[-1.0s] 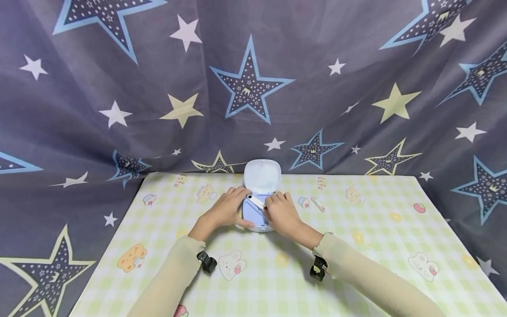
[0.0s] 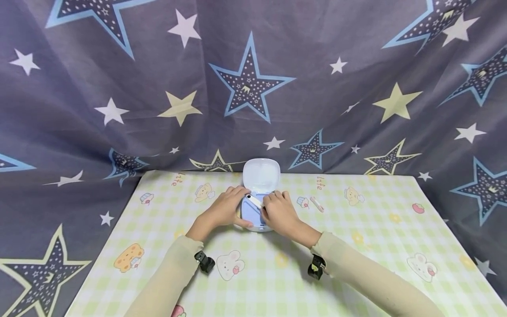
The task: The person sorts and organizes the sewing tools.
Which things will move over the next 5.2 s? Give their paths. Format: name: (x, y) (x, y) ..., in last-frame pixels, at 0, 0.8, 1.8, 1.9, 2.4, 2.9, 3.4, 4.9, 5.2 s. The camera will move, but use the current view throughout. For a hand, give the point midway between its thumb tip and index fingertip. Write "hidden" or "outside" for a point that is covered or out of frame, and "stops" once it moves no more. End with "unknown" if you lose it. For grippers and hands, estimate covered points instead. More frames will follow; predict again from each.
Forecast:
right hand: (258, 208) (258, 208) (258, 208) (258, 209) (258, 210) (261, 209) (284, 198) (310, 202) (312, 203)

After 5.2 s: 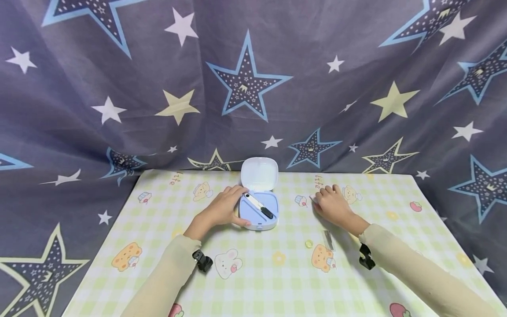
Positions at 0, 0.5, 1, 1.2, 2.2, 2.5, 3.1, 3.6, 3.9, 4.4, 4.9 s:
pink and white seam ripper: (314, 203) (315, 202) (314, 202) (313, 201) (302, 190) (289, 187) (268, 190) (263, 194) stops
right hand: (310, 202) (313, 203) (312, 202) (311, 202) (296, 189) (286, 187) (266, 192) (263, 196) stops

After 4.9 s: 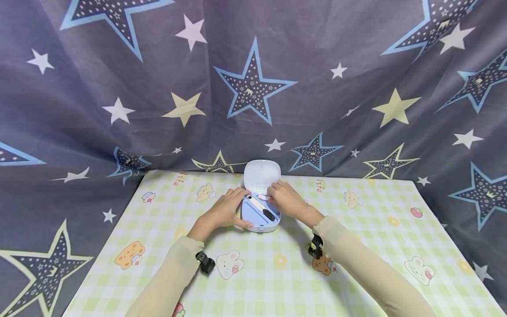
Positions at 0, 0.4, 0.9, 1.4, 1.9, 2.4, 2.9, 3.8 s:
right hand: (263, 198) (263, 199) (263, 199) (266, 197) (284, 210) (296, 236) (302, 244) (299, 243)

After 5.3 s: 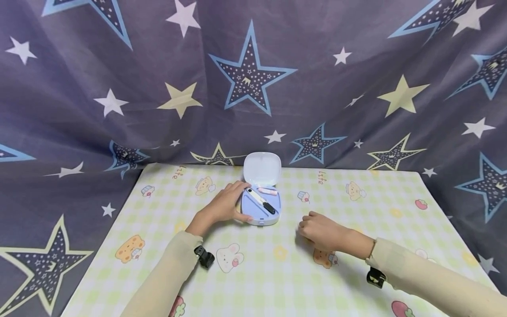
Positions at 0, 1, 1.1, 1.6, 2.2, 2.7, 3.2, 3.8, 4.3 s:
small gold thimble: (302, 231) (299, 223) (296, 219) (287, 200) (278, 196) hidden hidden hidden hidden
right hand: (301, 237) (293, 223) (291, 218) (282, 201) (274, 196) (271, 197) (269, 197) stops

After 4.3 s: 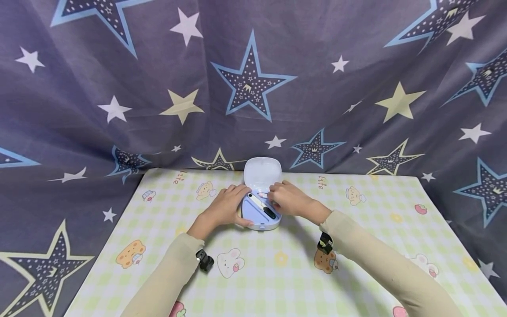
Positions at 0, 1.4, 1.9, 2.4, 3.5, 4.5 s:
right hand: (267, 203) (267, 204) (280, 206) (305, 215) (324, 238) (322, 238)

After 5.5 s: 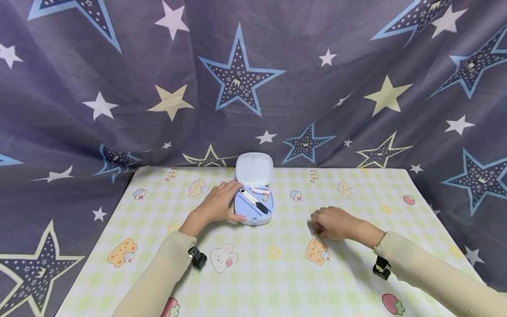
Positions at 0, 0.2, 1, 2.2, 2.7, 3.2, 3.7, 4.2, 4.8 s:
packet of sewing needles: (312, 228) (310, 227) (305, 217) (267, 179) (259, 177) (253, 184) (245, 198) (244, 203) (245, 206)
right hand: (312, 230) (310, 230) (300, 213) (263, 177) (258, 177) (251, 182) (243, 194) (242, 199) (242, 201)

